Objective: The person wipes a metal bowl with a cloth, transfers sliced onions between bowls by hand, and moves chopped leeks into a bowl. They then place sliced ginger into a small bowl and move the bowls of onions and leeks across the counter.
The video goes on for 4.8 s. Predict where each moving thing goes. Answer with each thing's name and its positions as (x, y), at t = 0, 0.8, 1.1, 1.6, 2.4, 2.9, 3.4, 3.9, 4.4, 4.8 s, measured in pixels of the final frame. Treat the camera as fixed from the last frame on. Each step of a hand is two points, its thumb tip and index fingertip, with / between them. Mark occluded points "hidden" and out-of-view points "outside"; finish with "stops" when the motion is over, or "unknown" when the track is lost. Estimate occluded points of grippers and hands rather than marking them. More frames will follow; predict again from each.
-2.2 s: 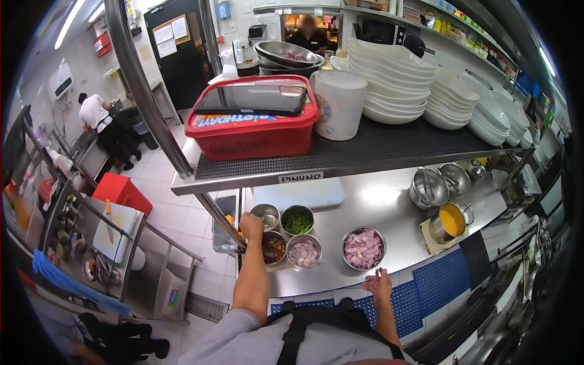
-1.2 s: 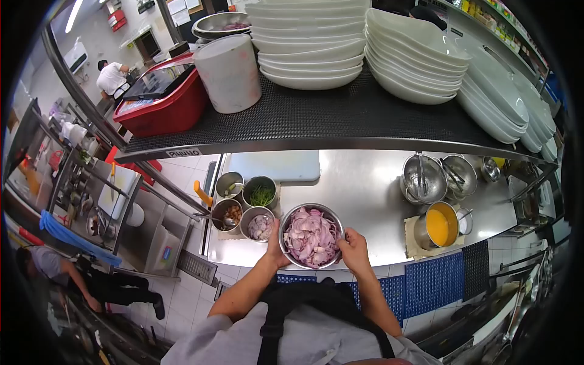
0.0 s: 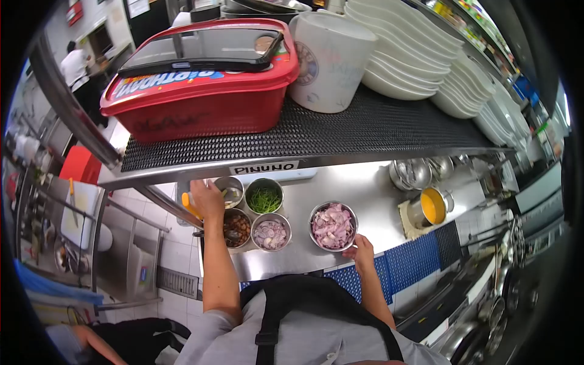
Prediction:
straight-sided steel cup: (271, 232) (271, 232) (271, 231) (285, 244) (387, 225) (388, 218) stops
left hand: (210, 183)/(202, 178) (235, 212)/(230, 215) (265, 241)/(261, 248) (268, 250)/(262, 259) (379, 227)/(377, 232) (401, 214)/(398, 223) (464, 199)/(459, 196) (462, 149)/(459, 148) (438, 142)/(434, 142) (433, 142)/(428, 143)
right hand: (358, 235)/(352, 235) (367, 224)/(358, 226) (360, 249)/(352, 243) (365, 290)/(351, 273) (462, 180)/(460, 180) (464, 171)/(462, 171) (455, 137)/(453, 136) (458, 139)/(457, 137) (485, 144)/(485, 142) (465, 135)/(465, 133)

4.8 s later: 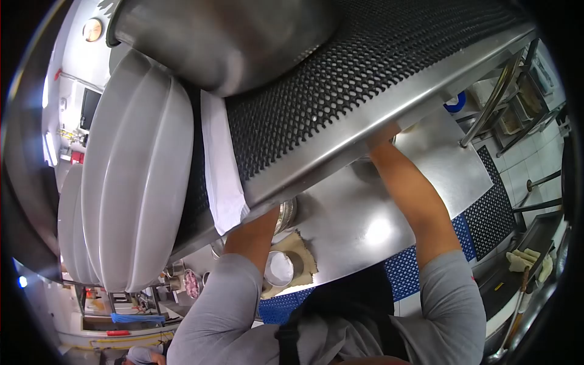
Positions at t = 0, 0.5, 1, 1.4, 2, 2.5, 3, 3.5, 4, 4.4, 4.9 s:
shallow wide-rimmed steel bowl: hidden hidden (217, 291) (178, 337) (194, 330) (175, 334) (155, 334) (147, 322) (163, 323) (173, 311) (182, 295)
left hand: (278, 158)/(276, 161) (266, 160)/(269, 163) (193, 289)/(203, 292) (174, 345)/(181, 348) (202, 340)/(207, 340) (182, 341)/(183, 341) (157, 337)/(158, 338) (146, 325)/(146, 324) (172, 330)/(174, 331) (167, 313)/(167, 314) (177, 295)/(177, 297)
right hand: (328, 101)/(328, 95) (322, 109)/(322, 101) (239, 304)/(231, 300) (188, 343)/(182, 339) (196, 328)/(195, 326) (174, 329)/(171, 327) (151, 321)/(152, 319) (146, 322)/(146, 323) (151, 319)/(149, 316) (182, 308)/(184, 306) (225, 294)/(238, 293)

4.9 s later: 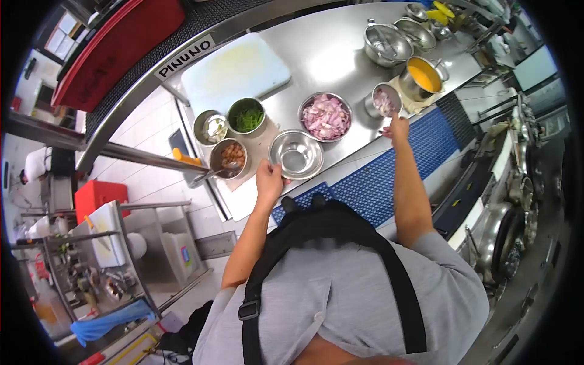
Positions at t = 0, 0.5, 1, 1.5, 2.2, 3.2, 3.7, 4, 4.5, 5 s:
straight-sided steel cup: (383, 101) (389, 123) (334, 102) (316, 103) (343, 110) (268, 143) hidden hidden hidden hidden
shallow wide-rimmed steel bowl: (296, 154) (324, 120) (318, 121) (311, 122) (314, 118) (314, 118) (392, 73) (423, 57) (375, 85) (356, 106)
left hand: (278, 162)/(275, 170) (310, 125)/(306, 133) (305, 124)/(308, 130) (299, 126)/(301, 132) (316, 118)/(315, 125) (258, 157)/(259, 165) (300, 138)/(299, 141) (313, 119)/(310, 123) (340, 108)/(343, 109) (332, 121)/(334, 129)
right hand: (392, 111)/(393, 116) (395, 131)/(388, 128) (340, 135)/(333, 108) (317, 116)/(315, 85) (363, 97)/(342, 102) (326, 106)/(323, 98) (409, 66)/(404, 48) (456, 66)/(449, 48) (380, 99)/(372, 77) (360, 96)/(352, 88)

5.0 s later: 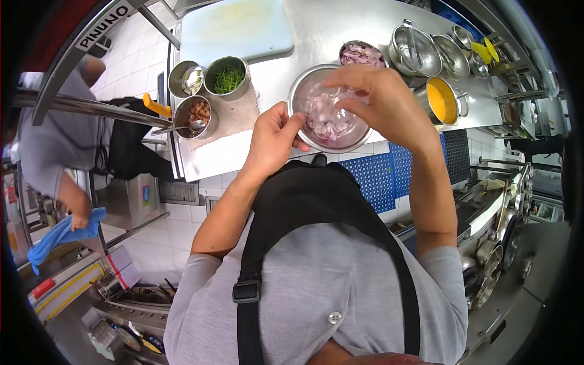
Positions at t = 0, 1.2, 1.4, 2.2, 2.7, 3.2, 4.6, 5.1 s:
straight-sided steel cup: hidden (307, 111) (305, 112) (303, 120) (314, 115) (310, 97) (303, 101) (288, 140)
shallow wide-rimmed steel bowl: (330, 109) (286, 46) stops
left hand: (302, 114)/(302, 123) (292, 103)/(280, 95) (289, 110)/(283, 105) (283, 106)/(298, 110) (299, 90)/(321, 95) (286, 78)/(304, 80) (275, 77)/(297, 83) (256, 124)/(280, 125)
right hand: (342, 98)/(335, 84) (308, 114)/(309, 97) (290, 122)/(291, 119) (289, 123)/(285, 127) (314, 133)/(313, 124) (310, 112)/(308, 106) (315, 129)/(309, 127) (297, 162)/(296, 166)

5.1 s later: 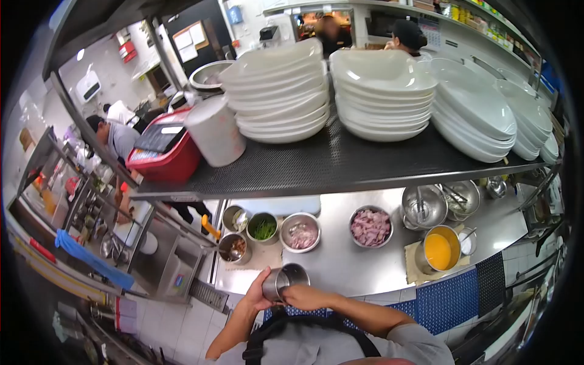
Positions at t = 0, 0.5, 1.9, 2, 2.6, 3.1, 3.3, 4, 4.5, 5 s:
straight-sided steel cup: (286, 284) (191, 300) (113, 308) (112, 308) (91, 292) (87, 288) (92, 287) (93, 283) stops
blue cloth: (91, 261) (91, 261) (79, 256) (78, 258) (60, 270) (59, 263) (63, 263) (72, 256) stops
left hand: (267, 268)/(286, 273) (181, 295)/(197, 294) (106, 314)/(112, 307) (105, 314)/(111, 307) (83, 291)/(86, 285) (81, 290)/(83, 284) (89, 287)/(90, 288) (93, 287)/(90, 285) (83, 289)/(88, 278) (82, 285)/(84, 278)
right hand: (285, 299)/(287, 302) (185, 304)/(194, 306) (119, 276)/(122, 273) (116, 277)/(119, 278) (98, 291)/(97, 292) (92, 290)/(90, 288) (98, 284)/(93, 286) (86, 267)/(88, 274) (89, 269)/(89, 268) (88, 285)/(83, 285)

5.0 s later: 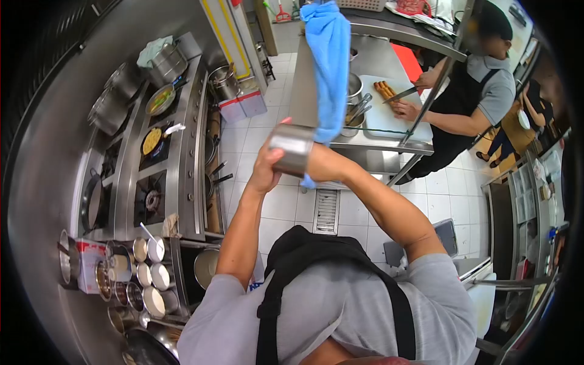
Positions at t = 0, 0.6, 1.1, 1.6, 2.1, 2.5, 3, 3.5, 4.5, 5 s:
straight-sided steel cup: (291, 151) (281, 151) (295, 162) (303, 174) (272, 187) (334, 299) outside outside outside outside
blue cloth: (329, 73) (339, 91) (326, 67) (314, 86) (324, 100) (335, 103) stops
left hand: (276, 145)/(287, 120) (254, 143)/(283, 137) (271, 156)/(285, 136) (282, 162)/(309, 150) (260, 181)/(251, 161) (296, 281)/(311, 273) (352, 341)/(355, 333) outside outside outside
right hand: (286, 156)/(276, 139) (319, 140)/(312, 129) (302, 148)/(290, 142) (316, 198)/(308, 191) (342, 230)/(339, 217) (336, 312)/(332, 308) outside outside outside outside

